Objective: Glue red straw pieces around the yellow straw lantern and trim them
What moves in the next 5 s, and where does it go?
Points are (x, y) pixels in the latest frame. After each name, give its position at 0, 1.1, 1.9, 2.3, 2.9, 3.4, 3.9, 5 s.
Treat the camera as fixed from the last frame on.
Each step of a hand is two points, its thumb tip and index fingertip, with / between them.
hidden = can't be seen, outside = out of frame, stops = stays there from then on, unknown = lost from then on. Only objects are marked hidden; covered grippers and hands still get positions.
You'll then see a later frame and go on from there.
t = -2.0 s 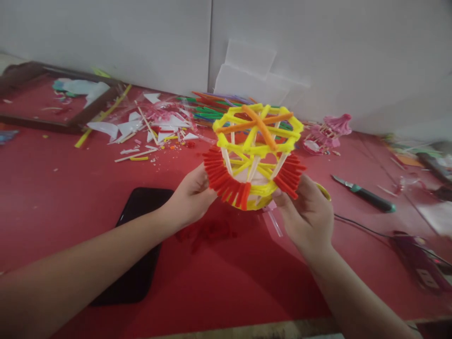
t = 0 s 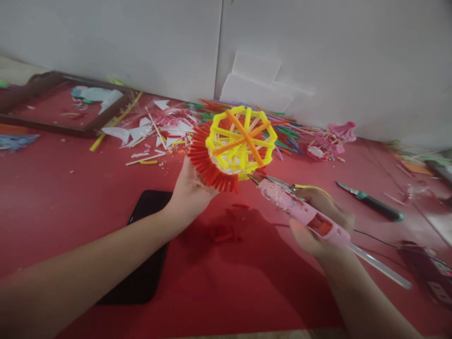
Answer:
yellow straw lantern with red fringe: (234, 149) (234, 148) (224, 139) (227, 141) (226, 141) (227, 142) (249, 160) (252, 160)
pink hot glue gun: (300, 210) (296, 210) (272, 201) stops
left hand: (229, 186)/(213, 157) (230, 184)/(211, 153) (234, 179)/(210, 153) (234, 174)/(213, 153) (231, 174)/(211, 154) (237, 176)/(214, 152) (248, 196)/(229, 154) (247, 197)/(229, 154)
right hand: (293, 208)/(292, 208) (292, 210)/(294, 212) (265, 216)/(255, 215) (238, 237)/(240, 244) (238, 246)/(238, 249) (260, 219)/(244, 225) (272, 198)/(268, 197) (272, 199)/(264, 201)

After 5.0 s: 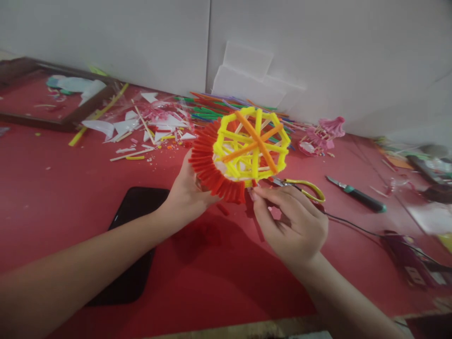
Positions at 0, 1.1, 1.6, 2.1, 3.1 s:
yellow straw lantern with red fringe: (242, 154) hidden (219, 140) (218, 139) (197, 126)
pink hot glue gun: (272, 211) hidden (280, 214) (281, 213) (255, 204)
short red straw piece: (251, 192) hidden (239, 178) (242, 175) (227, 156)

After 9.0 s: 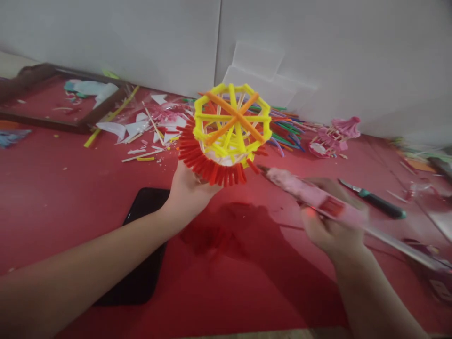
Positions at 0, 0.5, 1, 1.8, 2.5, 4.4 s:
yellow straw lantern with red fringe: (227, 135) (232, 138) (233, 137) (231, 136) (216, 127) (258, 156)
pink hot glue gun: (314, 198) (304, 214) (307, 213) (308, 213) (277, 209) (277, 209)
short red straw piece: (253, 167) (255, 172) (254, 170) (252, 168) (248, 159) hidden
short red straw piece: (242, 173) (244, 179) (245, 179) (244, 177) (237, 166) hidden
left hand: (242, 180)/(227, 150) (247, 185)/(231, 149) (247, 181)/(228, 138) (246, 181)/(227, 141) (241, 177)/(219, 152) (255, 194)/(246, 172)
right hand: (298, 206)/(291, 192) (293, 213)/(293, 204) (297, 214)/(295, 210) (298, 215)/(296, 212) (258, 232)/(263, 239) (268, 209)/(280, 209)

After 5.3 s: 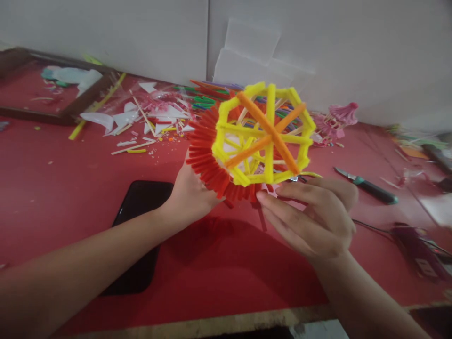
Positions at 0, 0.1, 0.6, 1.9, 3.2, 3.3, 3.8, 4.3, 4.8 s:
yellow straw lantern with red fringe: (253, 141) (253, 141) (253, 142) (223, 119) (231, 127) (235, 130) (240, 134) (245, 138) (244, 136)
short red straw piece: hidden hidden hidden (252, 157) (255, 165) (259, 170) (262, 173) (266, 177) hidden
short red straw piece: (254, 194) (254, 194) (254, 195) (242, 163) hidden hidden hidden hidden hidden
short red straw piece: hidden hidden hidden hidden (251, 196) (263, 186) (264, 184) (261, 179) (260, 177)
left hand: (251, 185)/(249, 167) (251, 187)/(248, 163) (250, 186)/(244, 180) (241, 172)/(225, 152) (249, 175)/(229, 141) (253, 177)/(233, 146) unknown
right hand: (266, 194)/(263, 200) (266, 194)/(264, 201) (262, 195)/(262, 202) (253, 202)/(254, 207) (260, 200)/(260, 208) (267, 194)/(269, 201) (272, 188)/(270, 201) (265, 189)/(270, 198) (268, 184)/(259, 183)

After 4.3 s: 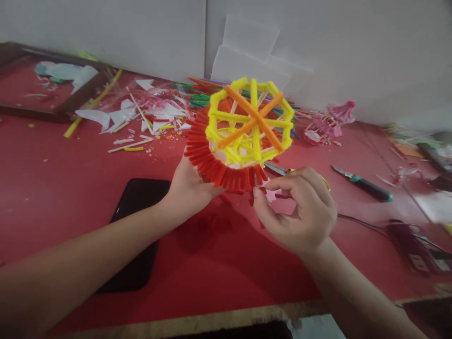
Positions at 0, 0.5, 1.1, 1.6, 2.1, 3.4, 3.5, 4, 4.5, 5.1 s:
yellow straw lantern with red fringe: (242, 135) (241, 133) (242, 133) (244, 134) (246, 134) (246, 135) (247, 134) (250, 136) (251, 138) (247, 135)
left hand: (255, 171)/(239, 150) (255, 178)/(245, 152) (252, 182)/(246, 152) (256, 186)/(244, 149) (258, 188)/(244, 147) (261, 184)/(253, 146) (261, 184)/(252, 146) (255, 190)/(249, 148) (255, 190)/(250, 153) (256, 191)/(240, 144)
right hand: (262, 186)/(267, 195) (265, 182)/(256, 180) (266, 180)/(254, 180) (263, 182)/(260, 188) (266, 183)/(260, 187) (265, 184)/(263, 191) (268, 183)/(263, 189) (270, 185)/(261, 181) (269, 190)/(265, 183) (272, 189)/(269, 182)

